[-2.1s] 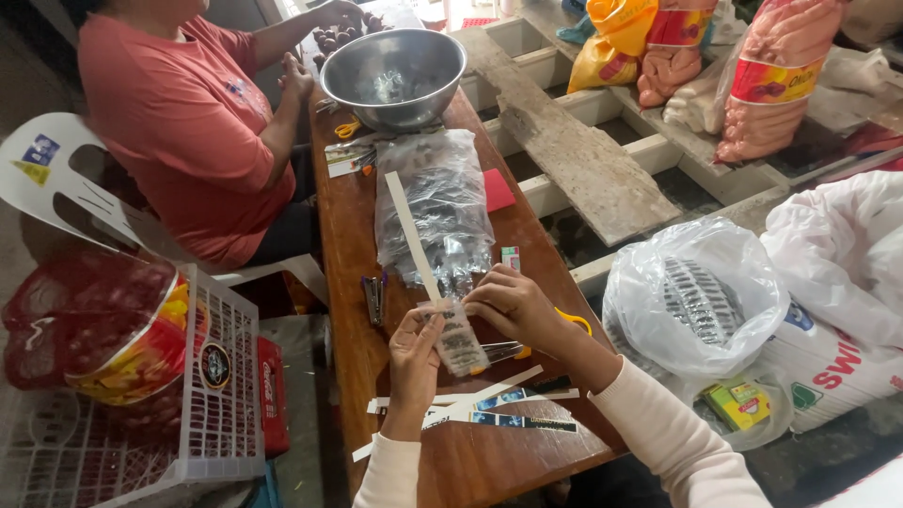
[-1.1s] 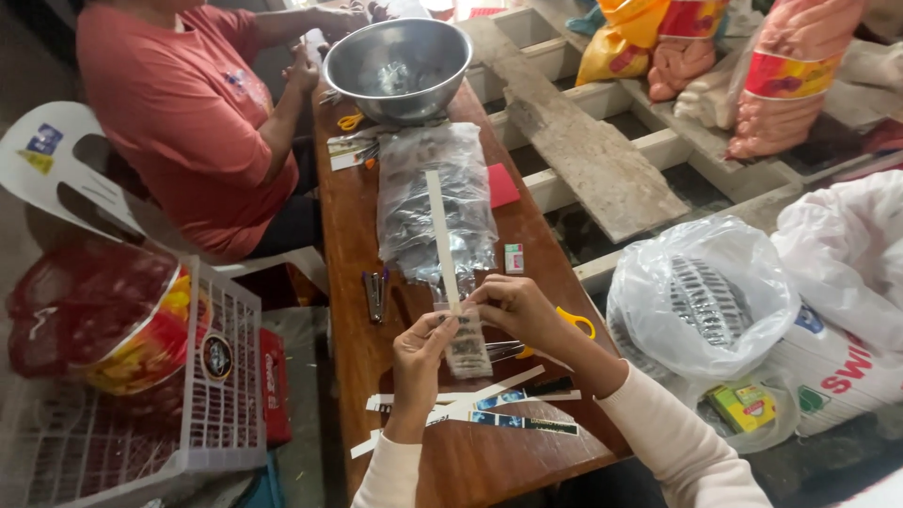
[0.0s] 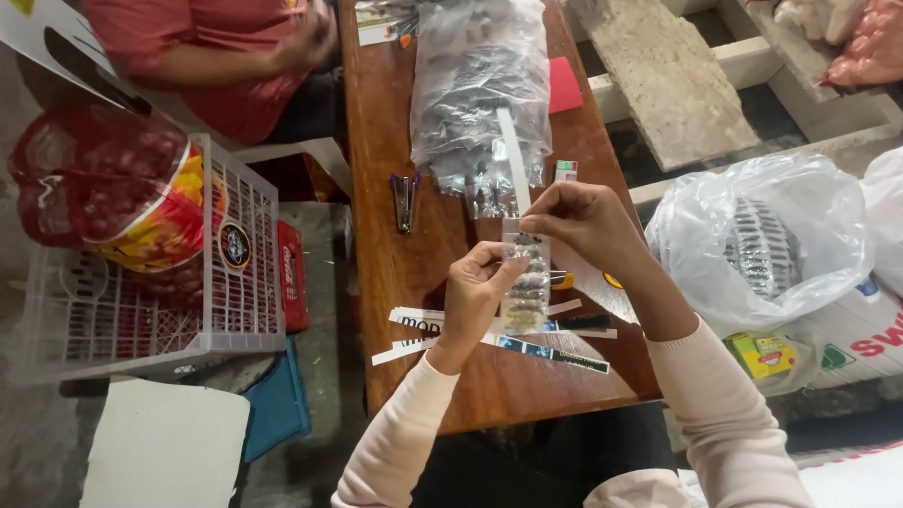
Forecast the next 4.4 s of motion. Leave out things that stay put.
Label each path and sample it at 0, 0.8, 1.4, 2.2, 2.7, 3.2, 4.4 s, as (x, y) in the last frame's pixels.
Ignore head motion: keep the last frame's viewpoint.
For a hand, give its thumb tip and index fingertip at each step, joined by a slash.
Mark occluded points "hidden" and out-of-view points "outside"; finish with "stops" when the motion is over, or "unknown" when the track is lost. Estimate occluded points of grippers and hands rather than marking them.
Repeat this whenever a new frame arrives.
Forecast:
cardboard strip with stapled sachets: (523, 226) (519, 229) (506, 227) (505, 228) (500, 226) (508, 229) (523, 238)
yellow stapler: (557, 279) (557, 279) (557, 279) (557, 279) (555, 249) (553, 216) (540, 243)
small clear peppercorn sachet: (522, 236) (517, 241) (506, 240) (507, 239) (504, 237) (510, 243) hidden
left hand: (528, 256)/(523, 251) (531, 254)/(524, 241) (514, 243)/(510, 240) (512, 241)/(511, 237) (508, 241)/(504, 238) (517, 249)/(513, 242) (518, 256)/(519, 242)
right hand: (517, 227)/(523, 220) (513, 232)/(518, 214) (530, 225)/(533, 181) (535, 223)/(530, 194) (524, 294)/(512, 262) (553, 239)/(540, 202) (516, 271)/(526, 249)

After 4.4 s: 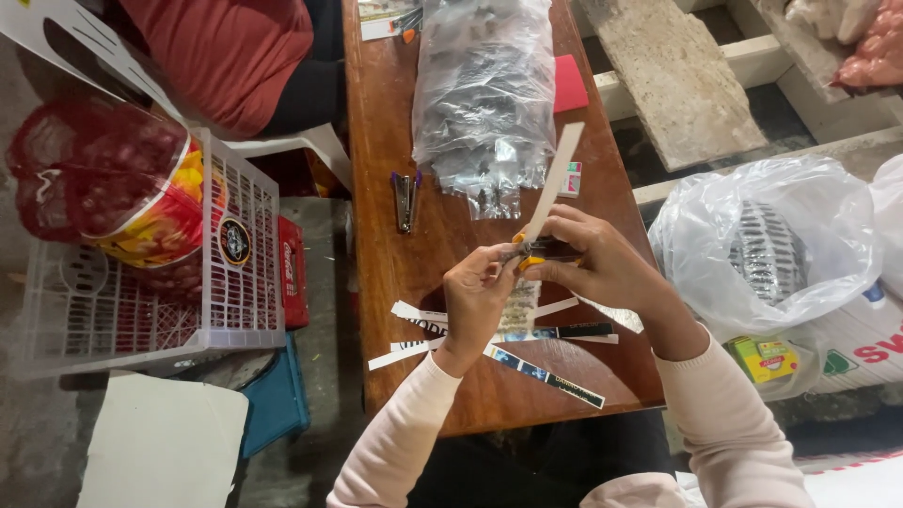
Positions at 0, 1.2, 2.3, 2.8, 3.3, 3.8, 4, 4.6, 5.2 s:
cardboard strip with stapled sachets: (528, 243) (361, 250) (330, 368) (336, 349) (284, 369) (352, 238) (370, 215) (399, 212) (414, 208)
yellow stapler: (545, 250) (504, 282) (527, 287) stops
small clear peppercorn sachet: hidden hidden hidden hidden (493, 212) (493, 212) (490, 203) (488, 203) (476, 204)
left hand: (522, 261)/(523, 246) (382, 265)/(372, 261) (339, 378)/(343, 367) (338, 362)/(343, 349) (306, 387)/(314, 377) (370, 261)/(378, 260) (382, 232)/(384, 234) (408, 223)/(404, 228) (415, 224)/(415, 228)
right hand: (520, 278)/(531, 256) (515, 297)/(512, 263) (590, 363)/(624, 318) (544, 356)/(570, 307) (462, 361)/(457, 326) (499, 210)/(498, 193) (461, 229)/(501, 188) (478, 231)/(497, 187) (476, 203)/(488, 188)

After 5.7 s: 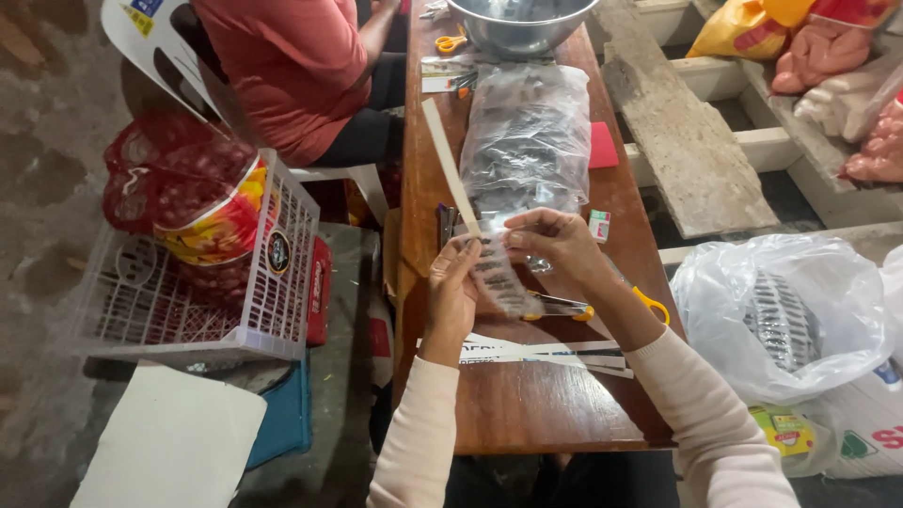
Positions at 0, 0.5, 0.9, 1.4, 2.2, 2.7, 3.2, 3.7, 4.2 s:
cardboard strip with stapled sachets: (473, 230) (482, 233) (484, 234) (514, 233) (501, 236) stops
small clear peppercorn sachet: (501, 230) (486, 244) (547, 222) (511, 233) (494, 238) (497, 241) stops
left hand: (473, 245)/(473, 246) (490, 247)/(486, 243) (496, 245)/(491, 243) (520, 258)/(514, 257) (502, 245)/(499, 241) (503, 247)/(500, 244) stops
right hand: (509, 240)/(508, 222) (509, 251)/(509, 241) (544, 220)/(545, 215) (507, 230)/(516, 221) (490, 234)/(501, 223) (505, 225)/(504, 212) (506, 236)/(514, 240) (513, 238)/(512, 233) (513, 244)/(511, 228)

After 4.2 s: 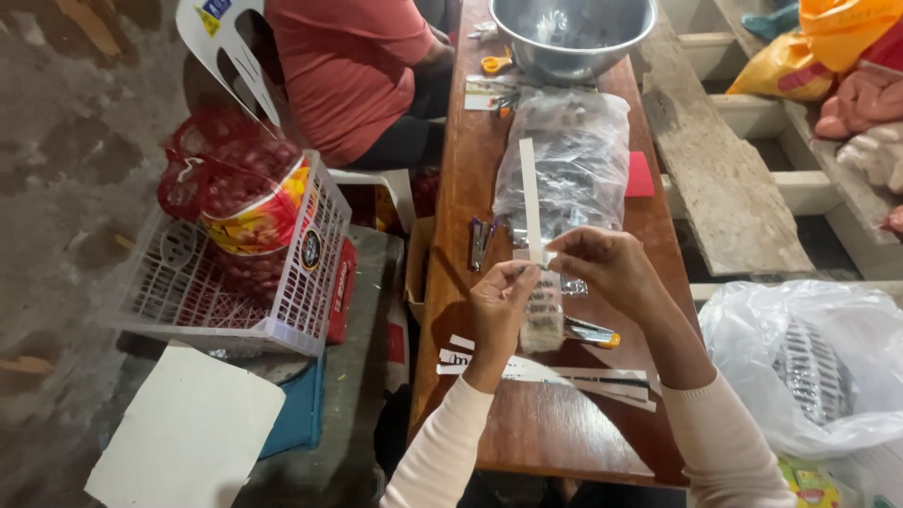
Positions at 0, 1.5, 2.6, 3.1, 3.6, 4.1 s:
right hand: (550, 264)/(549, 249) (551, 266)/(547, 234) (542, 265)/(556, 263) (547, 260)/(554, 263) (546, 260)/(551, 262) (587, 269)/(586, 260)

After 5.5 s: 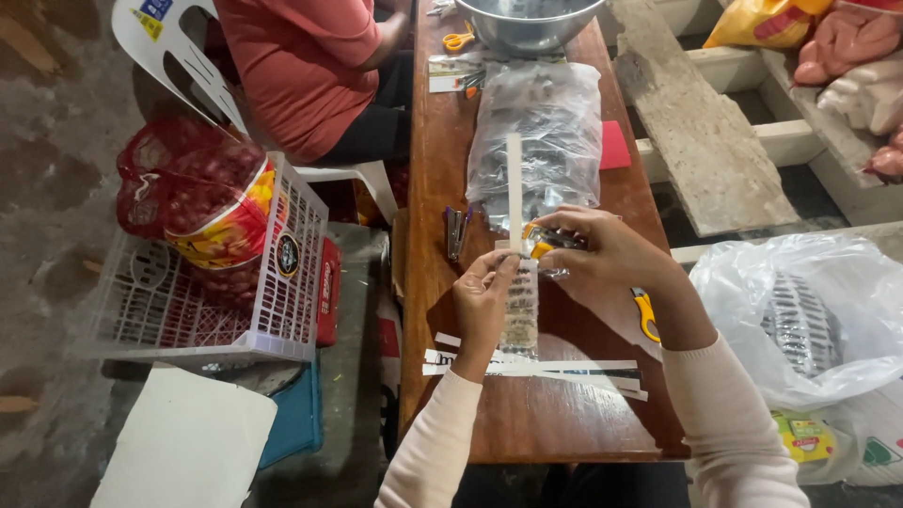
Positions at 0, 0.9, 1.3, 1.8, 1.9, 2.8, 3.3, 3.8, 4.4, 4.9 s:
cardboard strip with stapled sachets: (516, 251) (524, 251) (519, 250) (528, 253) (530, 252) (529, 255) (508, 250) (500, 268) (515, 267) (525, 262)
yellow stapler: (555, 240) (560, 242) (565, 235) (551, 256) (552, 255) (546, 256) (580, 244) (570, 315) stops
left hand: (523, 259)/(522, 256) (528, 260)/(525, 255) (521, 259)/(521, 254) (526, 262)/(526, 254) (527, 262)/(527, 253) (527, 266)/(524, 255) (517, 261)/(512, 251) (509, 296)/(506, 292) (516, 284)/(513, 281) (522, 272)/(524, 269)
right hand: (538, 264)/(531, 230) (542, 275)/(544, 230) (544, 270)/(543, 219) (534, 281)/(532, 246) (531, 283)/(534, 249) (519, 274)/(543, 257) (564, 272)/(564, 236) (539, 270)/(561, 252) (538, 275)/(553, 238) (559, 252)/(566, 249)

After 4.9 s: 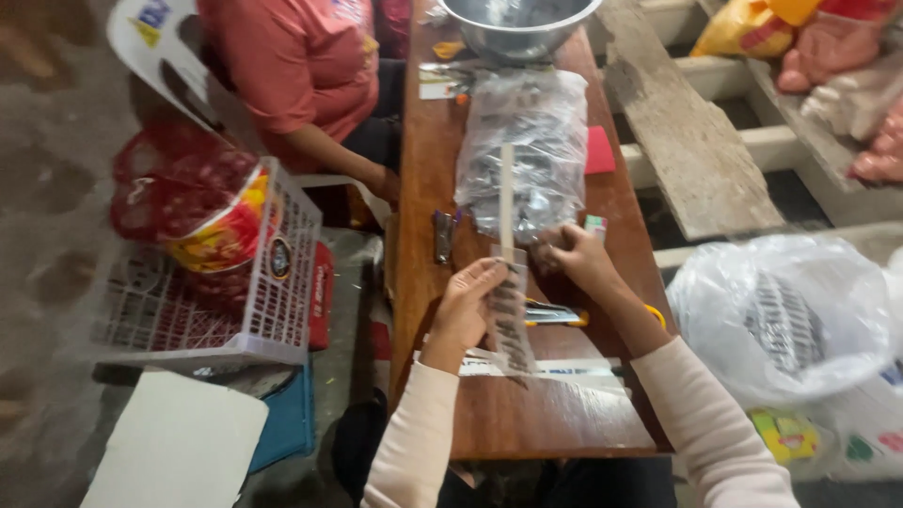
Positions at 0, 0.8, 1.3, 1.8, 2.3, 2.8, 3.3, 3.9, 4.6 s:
cardboard strip with stapled sachets: (508, 260) (506, 254) (506, 252) (507, 254) (508, 252) (494, 250) (498, 252) (492, 248) (503, 253)
small clear peppercorn sachet: (545, 257) (549, 256) (535, 258) (528, 257) (522, 257) (523, 253) (524, 252) (521, 263) (527, 270)
right hand: (543, 251)/(550, 248) (547, 245)/(552, 233) (544, 249)/(543, 237) (531, 257)/(536, 241) (537, 248)/(532, 239) (537, 273)/(533, 249) (538, 270)/(537, 251) (538, 267)/(538, 263) (539, 265)/(539, 262)

